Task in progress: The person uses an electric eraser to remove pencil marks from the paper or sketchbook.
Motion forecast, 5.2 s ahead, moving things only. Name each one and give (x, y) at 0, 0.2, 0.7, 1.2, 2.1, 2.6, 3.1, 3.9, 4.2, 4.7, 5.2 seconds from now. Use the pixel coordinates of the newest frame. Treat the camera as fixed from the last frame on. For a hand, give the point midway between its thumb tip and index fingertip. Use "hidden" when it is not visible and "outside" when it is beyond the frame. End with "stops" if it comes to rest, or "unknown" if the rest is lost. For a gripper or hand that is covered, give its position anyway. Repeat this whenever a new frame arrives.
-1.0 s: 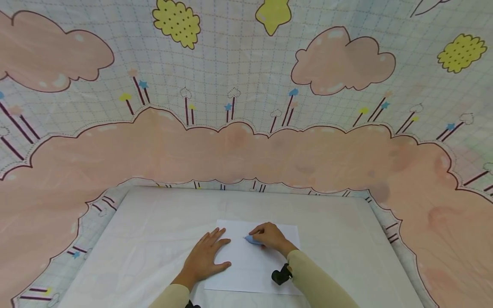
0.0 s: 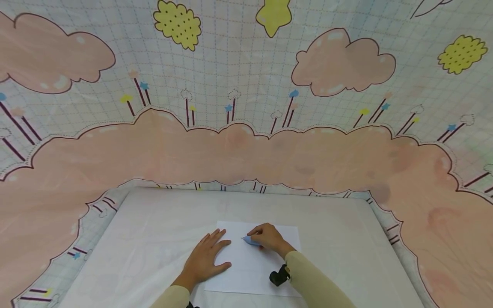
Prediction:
light blue electric eraser: (251, 241) (253, 241) (256, 242) (255, 242) (256, 242) (260, 243) (259, 242) (274, 243) (293, 242) (318, 251) hidden
right hand: (244, 237) (246, 237) (248, 238) (247, 237) (249, 238) (252, 238) (251, 239) (268, 240) (285, 243) (310, 249) unknown

